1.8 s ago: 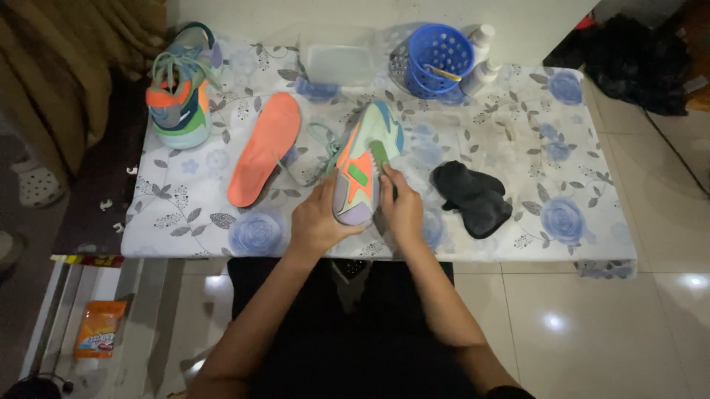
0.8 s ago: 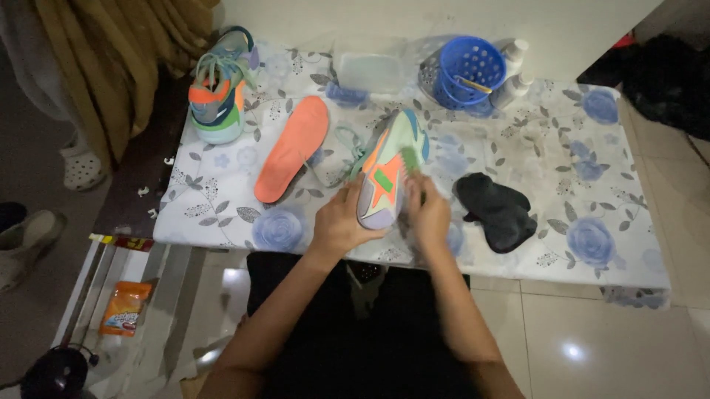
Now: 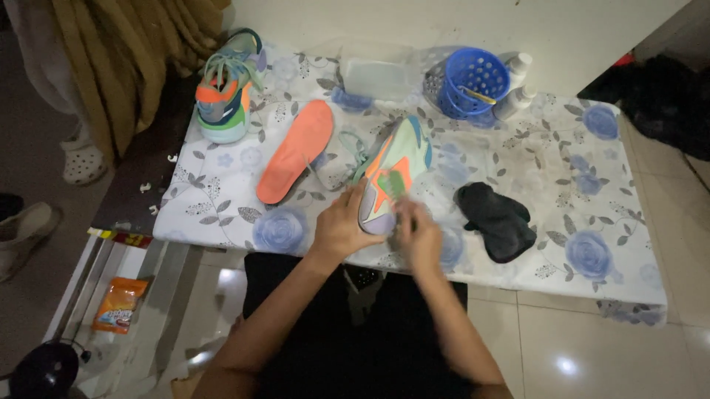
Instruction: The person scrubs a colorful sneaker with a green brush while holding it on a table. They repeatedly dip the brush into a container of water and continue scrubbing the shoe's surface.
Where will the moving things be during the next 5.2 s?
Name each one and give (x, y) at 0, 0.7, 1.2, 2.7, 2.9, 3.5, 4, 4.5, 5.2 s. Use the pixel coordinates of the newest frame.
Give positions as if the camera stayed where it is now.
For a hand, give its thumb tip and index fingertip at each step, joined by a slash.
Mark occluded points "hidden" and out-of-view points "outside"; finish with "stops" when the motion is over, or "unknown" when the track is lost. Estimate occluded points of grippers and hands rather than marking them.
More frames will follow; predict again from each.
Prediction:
green scrub brush: (397, 190) (415, 163) (404, 190) (370, 226) (376, 214) (396, 211) (394, 222) (371, 233) (400, 176)
left hand: (385, 238)/(365, 177) (386, 239)/(366, 177) (387, 237)/(365, 174) (374, 225)/(361, 174) (379, 234)/(362, 175) (384, 235)/(361, 173) (385, 235)/(364, 173) (379, 229)/(359, 172) (385, 237)/(361, 177)
right hand: (398, 210)/(399, 208) (414, 181)/(415, 171) (402, 212)/(407, 207) (372, 247)/(374, 239) (377, 234)/(380, 234) (397, 233)/(401, 232) (396, 244)/(399, 241) (374, 254)/(375, 250) (399, 196)/(405, 196)

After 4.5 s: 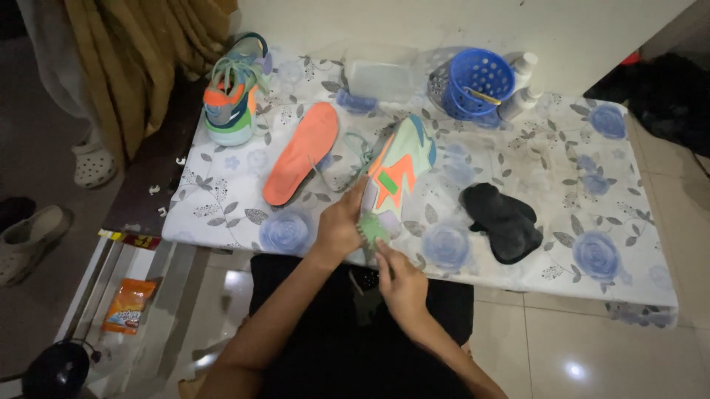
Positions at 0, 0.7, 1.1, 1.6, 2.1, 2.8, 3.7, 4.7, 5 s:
green scrub brush: (375, 235) (404, 178) (389, 192) (418, 170) (413, 166) (396, 206) (415, 185) (413, 166) (366, 210)
left hand: (383, 231)/(364, 174) (389, 239)/(365, 179) (389, 235)/(365, 179) (395, 239)/(368, 176) (395, 236)/(364, 177) (389, 240)/(367, 178) (391, 232)/(373, 175) (387, 237)/(364, 167) (383, 234)/(360, 170)
right hand: (378, 255)/(378, 252) (403, 198)/(409, 198) (390, 214)/(390, 210) (419, 187)/(421, 184) (416, 181)/(415, 181) (402, 232)/(401, 232) (413, 203)/(414, 199) (414, 184)/(415, 181) (373, 232)/(372, 223)

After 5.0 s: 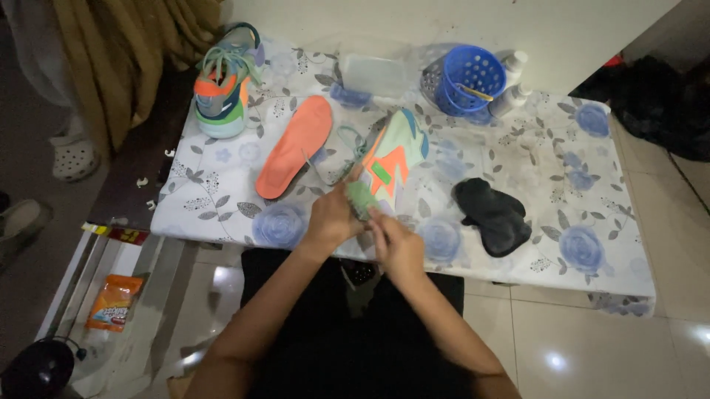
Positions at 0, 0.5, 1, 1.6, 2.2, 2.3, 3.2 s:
green scrub brush: (363, 203) (369, 211) (375, 217) (371, 205) (370, 214) (380, 218) (385, 223)
left hand: (380, 226)/(357, 163) (378, 219)/(362, 164) (370, 231)/(356, 172) (380, 229)/(360, 168) (381, 218)/(361, 162) (380, 228)/(368, 160) (373, 225)/(375, 170)
right hand: (370, 225)/(369, 216) (373, 233)/(374, 230) (380, 241)/(378, 232) (379, 226)/(377, 218) (378, 234)/(373, 222) (386, 240)/(386, 236) (386, 248)/(387, 239)

